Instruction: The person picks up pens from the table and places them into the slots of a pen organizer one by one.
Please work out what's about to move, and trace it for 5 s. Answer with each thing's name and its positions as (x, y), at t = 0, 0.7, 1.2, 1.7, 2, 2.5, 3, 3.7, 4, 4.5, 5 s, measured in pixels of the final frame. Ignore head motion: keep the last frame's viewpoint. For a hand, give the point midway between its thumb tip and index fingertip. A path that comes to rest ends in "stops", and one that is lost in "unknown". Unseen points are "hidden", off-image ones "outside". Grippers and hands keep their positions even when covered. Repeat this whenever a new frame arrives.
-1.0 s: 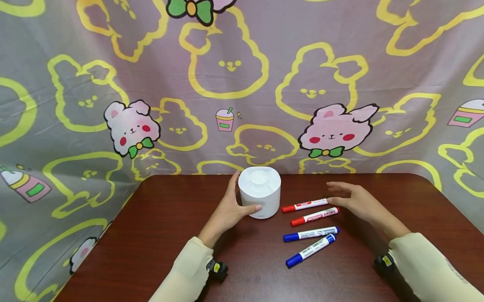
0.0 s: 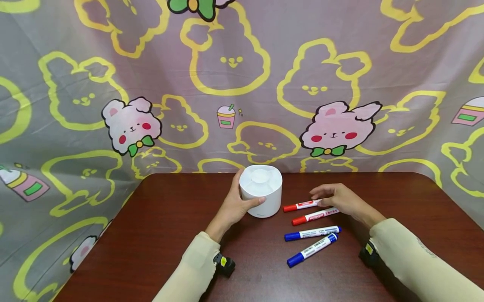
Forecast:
red-capped white marker: (306, 205) (305, 205) (307, 200) (308, 198) (311, 194) (314, 180) (310, 162) (289, 163) (284, 165) (277, 171) (275, 172)
right hand: (313, 200) (316, 201) (317, 200) (317, 195) (319, 189) (323, 171) (323, 148) (296, 146) (290, 149) (278, 154) (275, 159)

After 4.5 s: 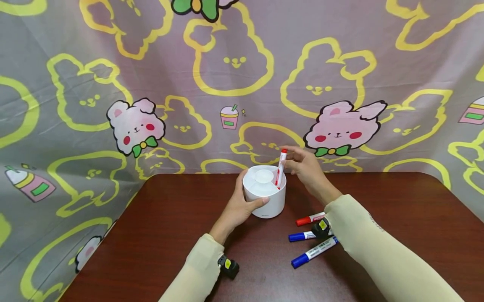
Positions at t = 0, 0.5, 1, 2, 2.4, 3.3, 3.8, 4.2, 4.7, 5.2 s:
red-capped white marker: (314, 218) (314, 218) (314, 218) (314, 218) (314, 218) (314, 218) (314, 218) (314, 218) (325, 216) (327, 216)
right hand: (282, 155) (279, 160) (278, 163) (297, 167) (310, 175) (331, 195) (334, 203) (334, 207) (333, 212) (334, 218)

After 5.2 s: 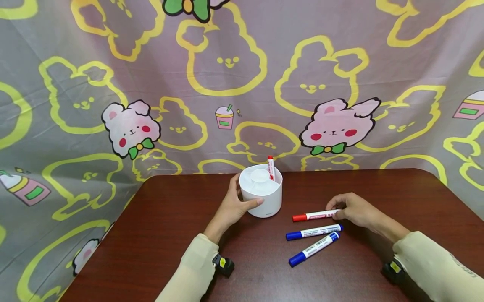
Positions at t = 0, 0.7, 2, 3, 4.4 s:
red-capped white marker: (317, 215) (318, 212) (322, 201) (319, 183) (282, 171)
right hand: (331, 216) (330, 212) (330, 193) (326, 166) (290, 152)

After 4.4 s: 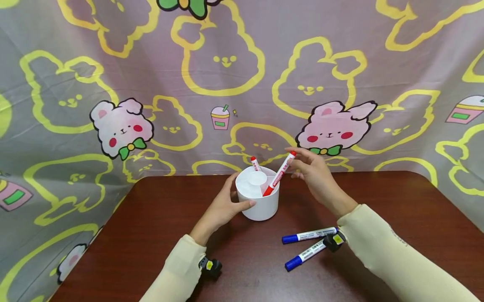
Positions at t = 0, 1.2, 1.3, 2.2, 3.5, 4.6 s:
red-capped white marker: (279, 174) (276, 179) (276, 180) (275, 181) (269, 172) (269, 172)
right hand: (286, 155) (276, 168) (276, 169) (278, 170) (320, 200) (328, 225)

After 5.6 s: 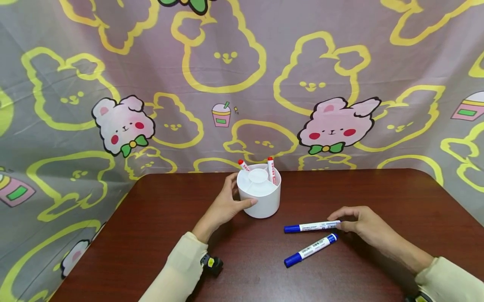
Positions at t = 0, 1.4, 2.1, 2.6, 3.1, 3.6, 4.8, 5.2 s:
blue-capped white marker: (313, 226) (321, 208) (317, 188) (307, 174) (291, 167) (281, 172) (276, 179) (275, 179)
right hand: (332, 225) (337, 196) (333, 174) (325, 159) (305, 151) (291, 155) (280, 168) (278, 170)

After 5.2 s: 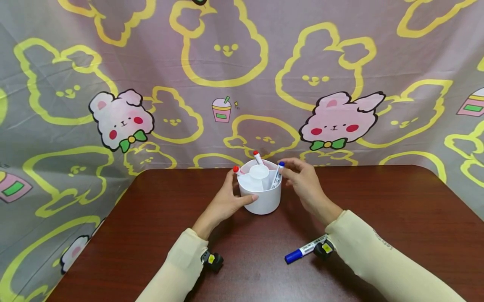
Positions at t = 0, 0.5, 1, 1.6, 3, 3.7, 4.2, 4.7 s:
blue-capped white marker: (278, 176) (277, 175) (273, 168) stops
right hand: (279, 166) (280, 165) (286, 168) (307, 180) (332, 227) (327, 236) (326, 241) (326, 245)

